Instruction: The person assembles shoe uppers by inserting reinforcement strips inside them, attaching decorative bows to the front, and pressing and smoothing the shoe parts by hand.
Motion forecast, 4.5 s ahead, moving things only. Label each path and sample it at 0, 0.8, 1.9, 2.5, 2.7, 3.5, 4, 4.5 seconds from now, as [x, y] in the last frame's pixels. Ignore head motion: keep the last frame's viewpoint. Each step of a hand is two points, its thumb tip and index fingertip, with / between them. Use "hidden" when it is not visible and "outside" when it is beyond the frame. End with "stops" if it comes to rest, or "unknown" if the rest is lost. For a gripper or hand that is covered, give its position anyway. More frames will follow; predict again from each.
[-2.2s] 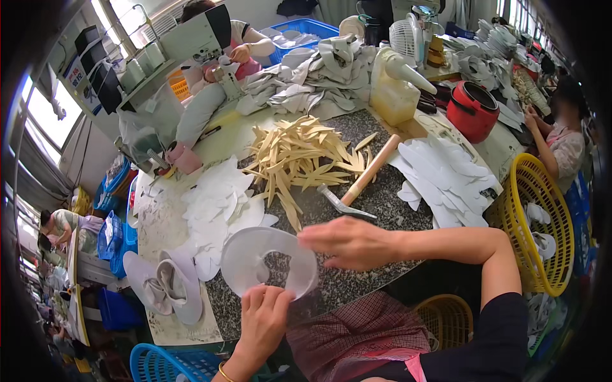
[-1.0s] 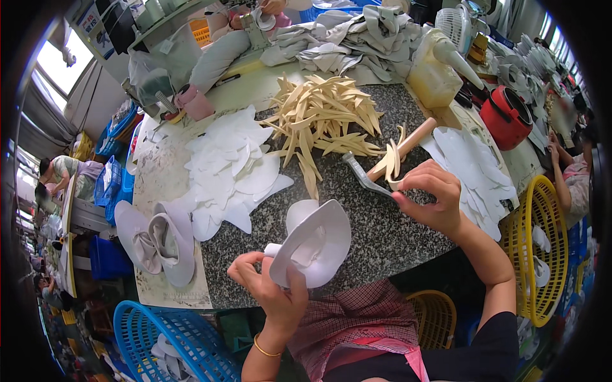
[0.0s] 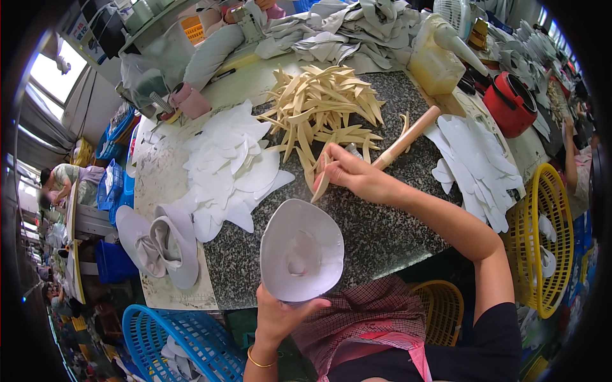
white shoe upper with sparkly bow: [301, 251] [317, 276] [314, 249] [309, 290] [318, 294] [306, 272] [317, 260] [304, 260]
tan reinforcement strip: [322, 184] [320, 271] [317, 254] [317, 262] [318, 261] [322, 259] hidden hidden
left hand: [319, 293]/[297, 267] [314, 293]/[312, 283] [309, 281]/[319, 264] [313, 292]/[316, 276] [308, 300]/[308, 290] [262, 289]/[267, 293] [319, 301]/[309, 270] [317, 297]/[314, 259]
right hand: [322, 168]/[324, 169] [328, 259]/[324, 250] [323, 246]/[328, 240] [340, 275]/[328, 273] [344, 280]/[327, 280] [336, 292]/[325, 276] [367, 264]/[366, 259] [314, 274]/[319, 265]

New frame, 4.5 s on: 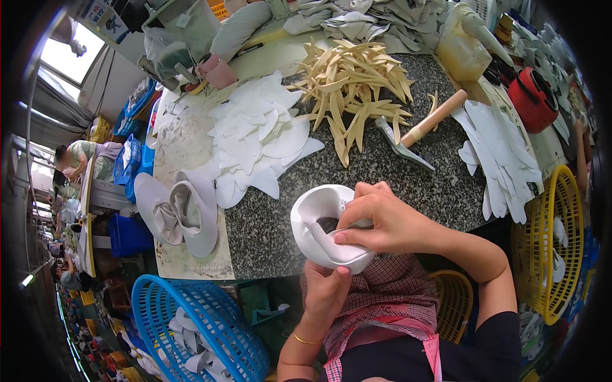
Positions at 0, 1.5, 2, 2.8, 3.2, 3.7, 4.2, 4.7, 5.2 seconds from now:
white shoe upper with sparkly bow: [330, 229] [337, 231] [341, 232] [342, 232] [343, 235] [344, 231] [347, 227] [350, 228] [352, 227]
left hand: [341, 267]/[338, 230] [359, 270]/[337, 244] [363, 268]/[345, 243] [365, 265]/[352, 249] [366, 267]/[356, 251] [367, 270]/[354, 251] [370, 266]/[360, 248] stops
right hand: [340, 243]/[345, 234] [378, 270]/[378, 258] [378, 270]/[375, 256] [375, 267]/[371, 248] [376, 264]/[376, 253] [381, 257]/[371, 232] [377, 240]/[371, 215] [376, 264]/[374, 248] [378, 259]/[382, 250]

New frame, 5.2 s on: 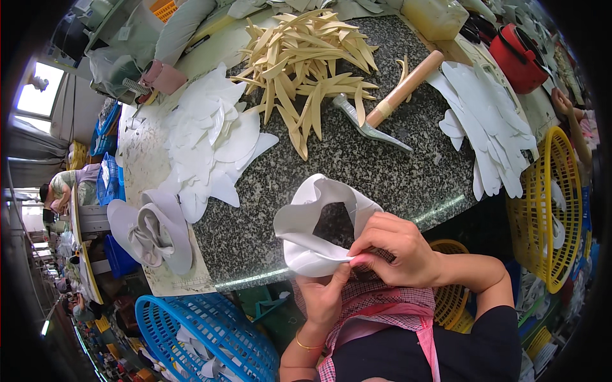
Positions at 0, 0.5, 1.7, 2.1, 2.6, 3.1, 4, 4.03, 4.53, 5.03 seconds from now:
white shoe upper with sparkly bow: [323, 227] [303, 228] [290, 228] [303, 229] [311, 238] [316, 235] [310, 232] [309, 232] [309, 226] [300, 222]
left hand: [347, 264]/[333, 248] [327, 259]/[307, 240] [315, 266]/[301, 242] [294, 272]/[291, 254] [311, 271]/[306, 251] [320, 273]/[305, 251] [316, 262]/[300, 239] [316, 262]/[300, 239] [313, 261]/[298, 229] [323, 261]/[301, 236]
right hand: [355, 262]/[359, 253] [357, 251]/[354, 239] [327, 252]/[324, 242] [345, 249]/[343, 247] [331, 246]/[321, 212] [339, 278]/[339, 253] [341, 276]/[332, 252] [338, 273]/[330, 250] [336, 255]/[330, 228] [327, 236]/[330, 217]

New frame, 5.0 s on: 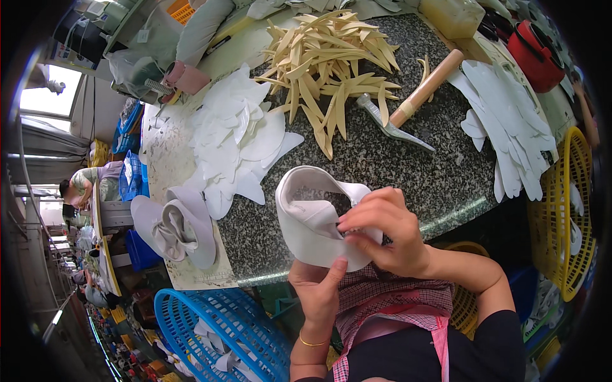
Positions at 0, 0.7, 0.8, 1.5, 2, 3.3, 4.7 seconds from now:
white shoe upper with sparkly bow: [323, 220] [326, 230] [324, 230] [315, 220] [311, 226] [324, 231] [326, 228]
left hand: [344, 259]/[323, 233] [316, 277]/[309, 226] [311, 277]/[306, 224] [319, 258]/[306, 221] [317, 266]/[301, 236] [328, 278]/[309, 232] [325, 273]/[315, 241]
right hand: [349, 234]/[353, 215] [351, 257]/[354, 249] [353, 257]/[356, 249] [318, 232]/[316, 224] [332, 259]/[329, 248] [317, 242]/[316, 225] [339, 269]/[333, 258]

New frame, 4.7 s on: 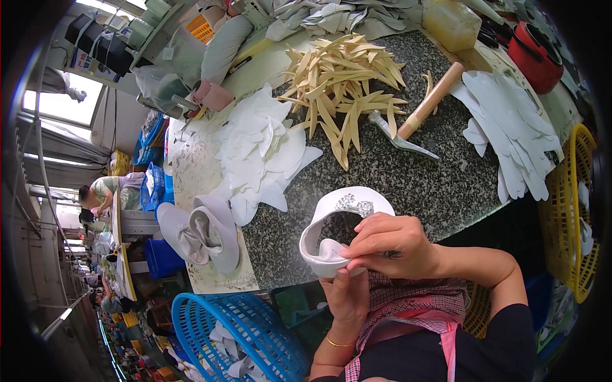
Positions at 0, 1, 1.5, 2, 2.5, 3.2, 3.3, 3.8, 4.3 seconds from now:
white shoe upper with sparkly bow: [342, 229] [375, 208] [379, 203] [382, 181] [367, 231] [362, 206] [356, 216] [393, 223] [394, 219]
left hand: [341, 271]/[332, 244] [375, 259]/[365, 242] [385, 251]/[376, 235] [383, 236]/[369, 226] [341, 252]/[308, 241] [371, 226]/[361, 212] [366, 225]/[361, 211] [391, 232]/[391, 206] [395, 241]/[394, 218]
right hand: [354, 265]/[348, 254] [391, 243]/[388, 234] [394, 247]/[395, 232] [380, 250]/[384, 204] [394, 240]/[384, 228] [391, 210]/[381, 202] [389, 213]/[377, 204] [387, 231]/[375, 217] [381, 231]/[364, 217]

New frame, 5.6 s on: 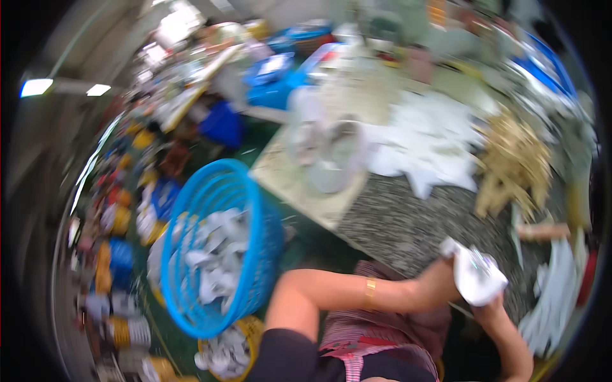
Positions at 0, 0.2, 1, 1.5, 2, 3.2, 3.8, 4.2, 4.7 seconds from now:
white shoe upper with sparkly bow: [475, 274] [457, 241] [475, 255] [451, 251] [444, 251] [444, 255] [447, 248] [456, 245] [447, 240]
hammer with wooden handle: [537, 231] [537, 231] [537, 231] [537, 231] [537, 231] [537, 231] [537, 231] [533, 226] [511, 281]
left hand: [465, 285]/[479, 273] [416, 269]/[418, 262] [441, 288]/[459, 272] [436, 252]/[448, 243] [416, 293]/[433, 271] [411, 290]/[430, 282] [421, 260]/[427, 252] [457, 248]/[440, 241] [449, 229]/[430, 228]
right hand: [463, 286]/[464, 267] [458, 283]/[460, 261] [463, 305]/[468, 283] [484, 288]/[484, 276] [460, 287]/[461, 264] [461, 293]/[454, 283] [471, 274]/[474, 260] [525, 247]/[528, 225] [496, 280]/[507, 268]

